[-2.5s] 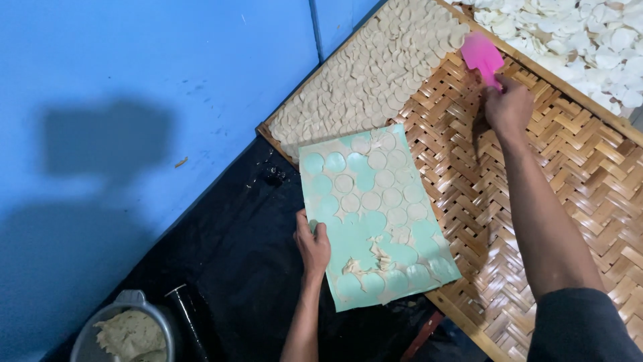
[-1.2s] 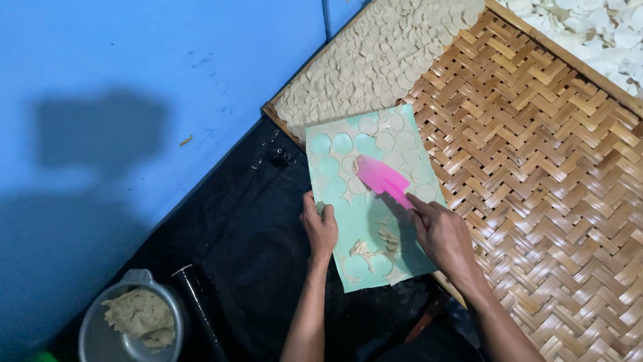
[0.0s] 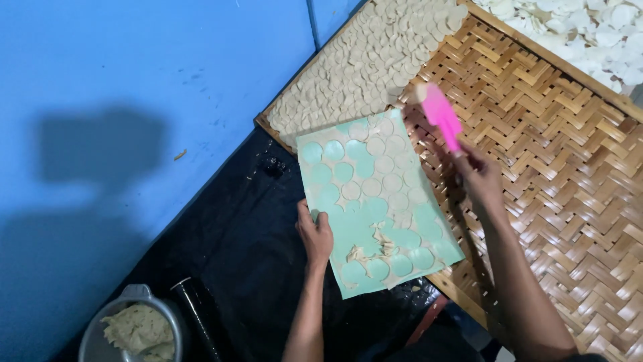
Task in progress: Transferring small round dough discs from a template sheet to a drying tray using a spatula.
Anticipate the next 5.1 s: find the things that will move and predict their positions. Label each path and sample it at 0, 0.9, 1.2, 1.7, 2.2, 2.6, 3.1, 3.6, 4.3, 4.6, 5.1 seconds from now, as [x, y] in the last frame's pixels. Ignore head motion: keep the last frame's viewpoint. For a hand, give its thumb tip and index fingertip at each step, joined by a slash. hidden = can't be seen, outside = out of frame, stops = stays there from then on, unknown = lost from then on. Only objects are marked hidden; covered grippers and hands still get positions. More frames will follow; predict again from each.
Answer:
pink spatula: [440, 112] [499, 28] [507, 22] [380, 184] [383, 196] [377, 198] [372, 204] [398, 176] [502, 39] [507, 37] [433, 111]
small round dough disc: [421, 93] [477, 15] [473, 17] hidden hidden hidden hidden hidden hidden hidden hidden
small round dough disc: [351, 190] [351, 190] [351, 190] [351, 190] [351, 190] [347, 192] [341, 196] [367, 161] hidden hidden hidden
right hand: [457, 157]/[456, 144] [502, 65]/[507, 49] [518, 87]/[522, 45] [416, 221]/[411, 200] [417, 234]/[413, 212] [412, 234]/[408, 214] [414, 236]/[406, 222] [433, 218]/[423, 206] [506, 74]/[515, 63] [511, 74]/[517, 56] [462, 154]/[460, 134]

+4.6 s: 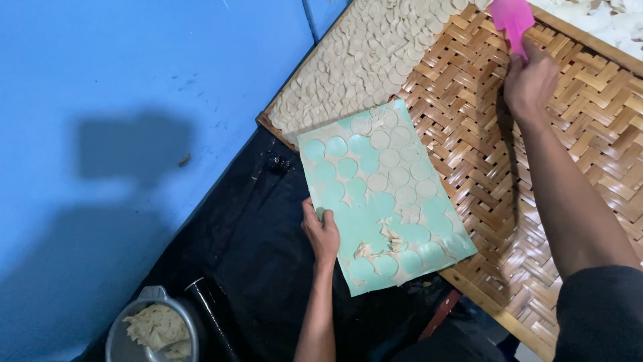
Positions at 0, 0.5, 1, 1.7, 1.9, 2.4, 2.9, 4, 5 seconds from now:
pink spatula: [512, 17] [437, 99] [407, 183] [405, 191] [402, 191] [425, 163] [510, 40] [462, 76] [423, 166]
small round dough disc: [377, 182] [377, 182] [377, 182] [376, 180] [374, 181] [394, 146] [491, 21] [481, 4] [481, 4]
right hand: [519, 55]/[524, 36] [469, 142]/[466, 121] [441, 225]/[438, 203] [437, 228]/[436, 210] [438, 231]/[434, 211] [455, 210]/[451, 195] [516, 83]/[521, 70] [485, 124]/[490, 102] [454, 205]/[453, 185]

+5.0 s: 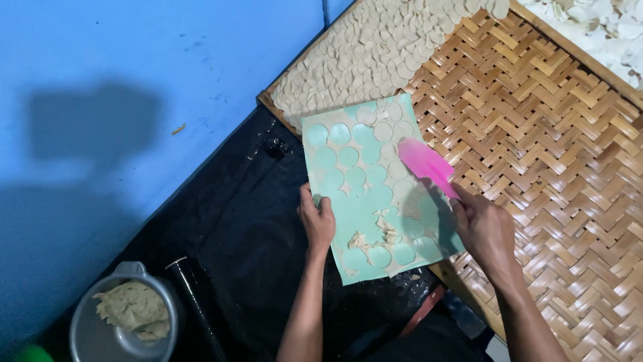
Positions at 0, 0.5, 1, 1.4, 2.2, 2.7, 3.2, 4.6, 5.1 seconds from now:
pink spatula: [427, 163] [418, 164] [417, 150] [499, 64] [513, 21] [443, 128] [419, 150] [445, 126] [514, 36]
small round dough disc: [390, 152] [393, 148] [388, 129] [483, 43] hidden hidden hidden hidden hidden
small round dough disc: [383, 132] [383, 132] [383, 132] [383, 132] [383, 132] [383, 132] [383, 132] [418, 106] [500, 10]
right hand: [454, 204]/[454, 184] [446, 202]/[444, 187] [453, 190]/[443, 181] [507, 111]/[507, 102] [523, 68]/[527, 46] [469, 175]/[473, 157] [444, 194]/[445, 174] [468, 176]/[467, 163] [514, 81]/[517, 71]

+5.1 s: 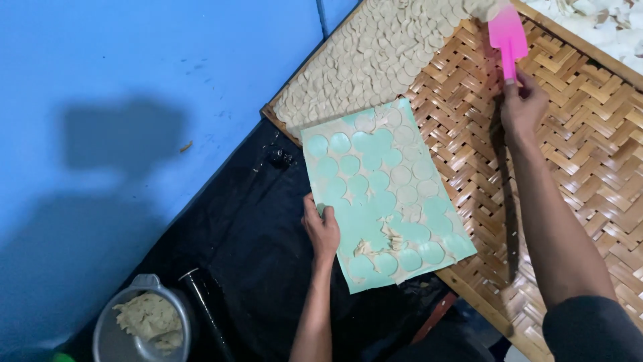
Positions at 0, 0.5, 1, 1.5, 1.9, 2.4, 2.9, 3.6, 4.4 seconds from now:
pink spatula: [507, 35] [511, 31] [423, 142] [445, 149] [441, 147] [425, 146] [418, 149] [482, 43] [485, 63]
mint green template sheet: [383, 195] [383, 195] [382, 192] [382, 192] [382, 193] [382, 193] [367, 213] [374, 216] [369, 211]
small round dough disc: [404, 135] [404, 135] [404, 135] [404, 135] [404, 135] [400, 132] [391, 130] [468, 21] hidden
left hand: [326, 207]/[321, 194] [327, 207]/[321, 193] [325, 205]/[320, 191] [325, 205]/[321, 192] [325, 205]/[321, 192] [325, 205]/[320, 191] [312, 233]/[310, 223] [318, 232]/[315, 219] [314, 223]/[310, 211]
right hand: [511, 79]/[513, 69] [520, 79]/[524, 54] [452, 186]/[456, 168] [470, 190]/[476, 175] [464, 190]/[467, 170] [455, 188]/[455, 172] [455, 194]/[447, 181] [492, 79]/[491, 74] [497, 120]/[499, 101]

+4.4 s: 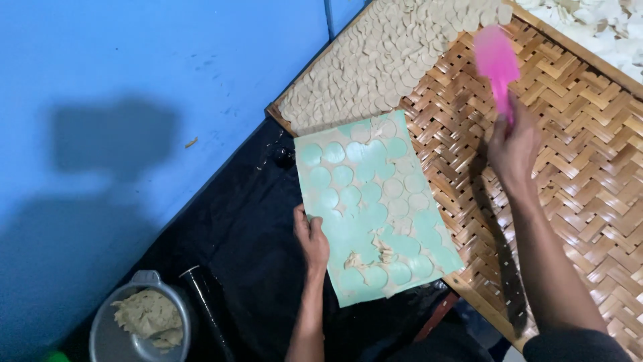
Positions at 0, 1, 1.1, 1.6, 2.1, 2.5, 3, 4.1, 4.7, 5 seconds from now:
pink spatula: [496, 60] [433, 163] [431, 160] [421, 160] [467, 102] [492, 37] [491, 33] [425, 175] [424, 159] [416, 166]
mint green template sheet: [373, 208] [366, 192] [367, 193] [366, 192] [367, 193] [369, 191] [368, 191] [365, 187] stops
small round dough disc: [405, 166] [405, 166] [405, 166] [394, 143] [446, 81] [477, 15] [469, 22] hidden hidden hidden
left hand: [317, 219]/[314, 207] [309, 203]/[307, 192] [309, 203]/[308, 193] [308, 202]/[306, 191] [311, 203]/[308, 192] [311, 202]/[309, 191] [311, 202]/[308, 191] [308, 198]/[305, 190] stops
right hand: [506, 119]/[509, 100] [462, 202]/[463, 186] [458, 201]/[460, 185] [458, 201]/[450, 193] [487, 151]/[484, 138] [501, 80]/[499, 75] [502, 83]/[509, 60] [459, 212]/[460, 194] [458, 201]/[455, 182] [459, 203]/[454, 184]

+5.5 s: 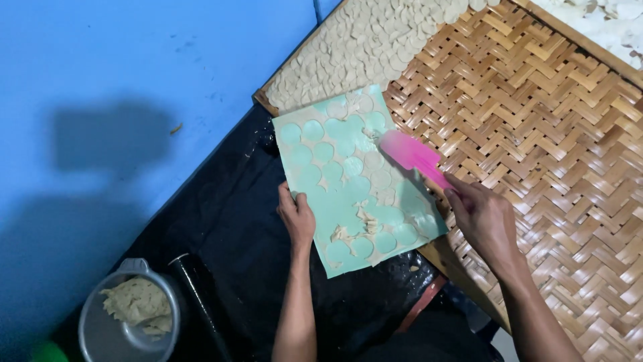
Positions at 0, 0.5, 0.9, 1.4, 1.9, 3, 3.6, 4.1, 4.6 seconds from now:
pink spatula: [411, 155] [410, 165] [407, 168] [407, 173] [452, 107] [501, 22] [435, 119] [360, 209] [352, 215]
mint green template sheet: [356, 180] [358, 182] [358, 182] [358, 184] [360, 186] [363, 185] [354, 198] [304, 270] [304, 275]
small round dough disc: [374, 161] [374, 161] [376, 162] [376, 161] [424, 91] [477, 9] hidden hidden hidden
left hand: [298, 192]/[297, 183] [300, 194]/[298, 183] [300, 195]/[299, 184] [300, 196]/[299, 186] [302, 198]/[300, 187] [303, 198]/[302, 186] [297, 216]/[298, 208] [264, 318]/[258, 303] [265, 323]/[259, 313]
right hand: [448, 192]/[446, 173] [448, 201]/[447, 186] [447, 202]/[444, 187] [454, 203]/[444, 197] [478, 156]/[476, 144] [525, 74]/[521, 46] [465, 172]/[469, 152] [408, 236]/[401, 215] [398, 243]/[393, 224]

